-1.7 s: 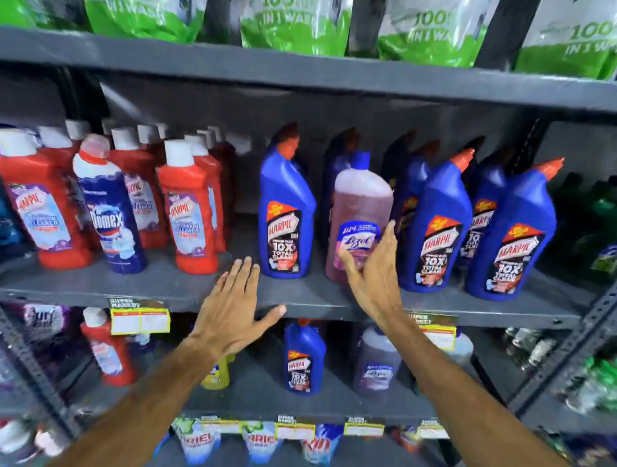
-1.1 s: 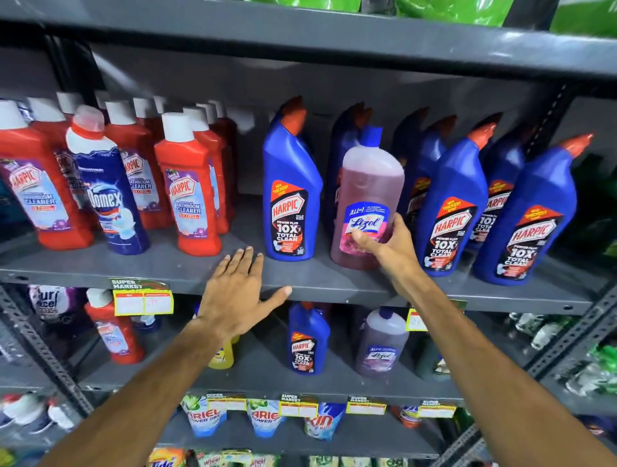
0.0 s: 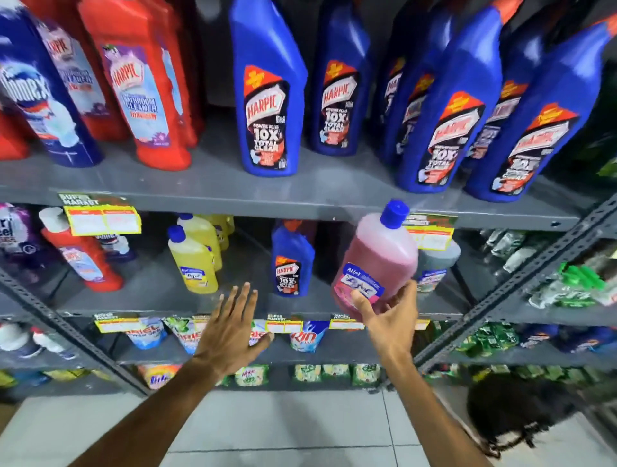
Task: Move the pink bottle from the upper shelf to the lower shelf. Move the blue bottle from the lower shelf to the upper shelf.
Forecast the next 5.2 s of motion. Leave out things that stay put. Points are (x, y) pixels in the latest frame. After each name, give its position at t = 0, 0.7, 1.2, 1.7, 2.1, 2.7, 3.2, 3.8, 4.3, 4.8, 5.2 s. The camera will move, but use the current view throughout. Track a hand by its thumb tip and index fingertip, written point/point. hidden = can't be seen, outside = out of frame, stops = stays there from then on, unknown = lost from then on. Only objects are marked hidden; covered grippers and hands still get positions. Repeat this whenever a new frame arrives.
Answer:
pink Lizol bottle: (376, 262) (335, 265) (329, 260) (331, 265) stops
blue Harpic bottle: (292, 259) (292, 259) (292, 259) (286, 257) (287, 270) (319, 184) (337, 102) (338, 110) stops
left hand: (274, 330)/(253, 292) (279, 317)/(258, 283) (278, 316)/(258, 287) (278, 315)/(258, 285) (274, 323)/(253, 289) (266, 240)/(225, 171) (273, 194)/(223, 147) (273, 198)/(229, 154) stops
right hand: (352, 293)/(385, 281) (320, 290)/(343, 283) (320, 284)/(349, 277) (280, 258)/(295, 237) (279, 275)/(296, 254) (298, 175)/(333, 121) (324, 64)/(350, 29) (328, 141)/(357, 99) (330, 176)/(346, 142) (333, 176)/(349, 143) (334, 175)/(363, 137)

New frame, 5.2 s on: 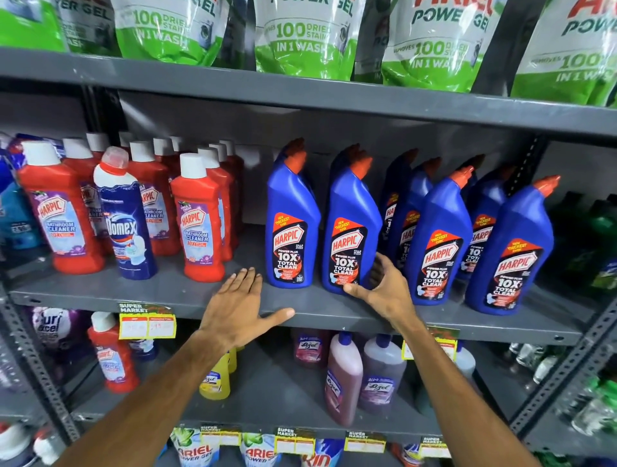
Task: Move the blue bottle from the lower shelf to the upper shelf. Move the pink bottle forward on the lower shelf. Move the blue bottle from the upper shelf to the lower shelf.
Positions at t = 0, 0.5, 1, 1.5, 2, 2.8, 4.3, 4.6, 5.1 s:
pink Lizol bottle: (344, 377) (344, 377) (344, 369) (329, 363) (312, 354) (312, 355) (319, 365) stops
blue Harpic bottle: (351, 229) (359, 242) stops
dark blue Domex bottle: (124, 218) (124, 218) (124, 218) (124, 218) (124, 218) (124, 218) (124, 218) (115, 217) (93, 228)
left hand: (290, 308)/(256, 271) (286, 420)/(267, 366) (287, 434)/(268, 389) (287, 433)/(267, 391) (287, 431)/(268, 389) (287, 430)/(269, 389) (70, 298)/(41, 269) (79, 298)/(52, 271) (74, 308)/(43, 276)
right hand: (343, 289)/(367, 256) (353, 379)/(366, 363) (332, 406)/(354, 391) (319, 400)/(337, 383) (307, 393)/(318, 373) (308, 399)/(318, 375) (126, 249)/(163, 224) (117, 251)/(145, 237) (94, 267)/(122, 248)

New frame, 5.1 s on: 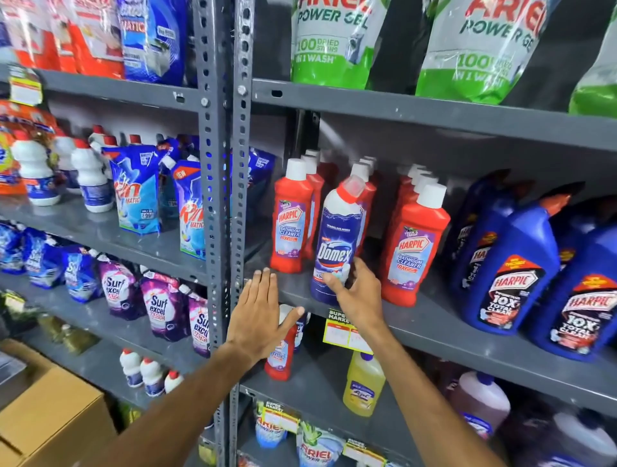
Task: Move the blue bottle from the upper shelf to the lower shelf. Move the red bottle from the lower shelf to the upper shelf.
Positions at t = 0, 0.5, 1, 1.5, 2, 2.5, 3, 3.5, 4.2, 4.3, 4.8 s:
dark blue Domex bottle: (338, 243) (312, 300) (313, 371) (319, 346) (318, 339) (316, 345) stops
red Harpic bottle: (281, 351) (281, 351) (281, 351) (281, 351) (281, 351) (281, 339) (285, 363) (314, 335) (340, 236) stops
left hand: (300, 307)/(271, 272) (280, 386)/(251, 344) (287, 408)/(264, 379) (287, 403)/(260, 379) (288, 400)/(262, 374) (287, 402)/(261, 376) (278, 418)/(252, 384) (274, 365)/(249, 322) (297, 296)/(268, 267) stops
right hand: (322, 275)/(339, 260) (298, 339)/(310, 320) (305, 398)/(316, 386) (310, 368)/(321, 355) (309, 364)/(326, 354) (273, 358)/(288, 347) (278, 387)/(289, 372) (302, 364)/(313, 337) (327, 252)/(345, 239) (326, 250)/(346, 238) (323, 279)/(342, 257)

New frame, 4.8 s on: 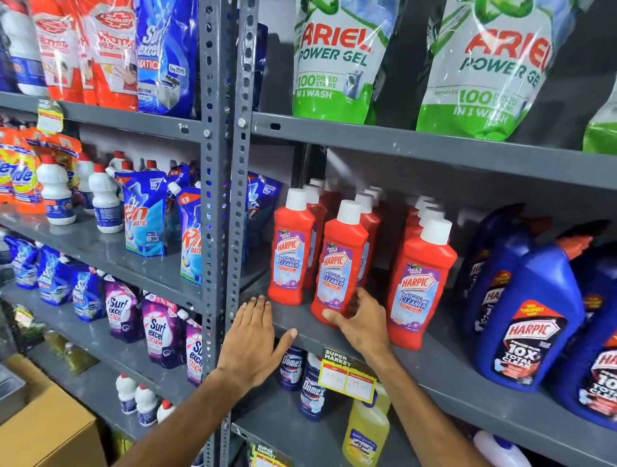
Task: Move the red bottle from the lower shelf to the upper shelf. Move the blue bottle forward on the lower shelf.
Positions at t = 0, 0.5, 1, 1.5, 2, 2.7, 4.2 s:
dark blue Domex bottle: (313, 388) (313, 388) (313, 388) (313, 388) (313, 388) (309, 380) (279, 374)
left hand: (293, 330)/(265, 298) (293, 330)/(266, 299) (293, 330)/(266, 299) (289, 384)/(264, 341) (277, 440)/(257, 408) (274, 438)/(251, 409) (280, 437)/(262, 399)
right hand: (320, 314)/(342, 291) (321, 310)/(343, 289) (323, 310)/(345, 289) (337, 322)/(352, 301) (304, 440)/(321, 409) (297, 417)/(308, 401) (278, 403)/(294, 381)

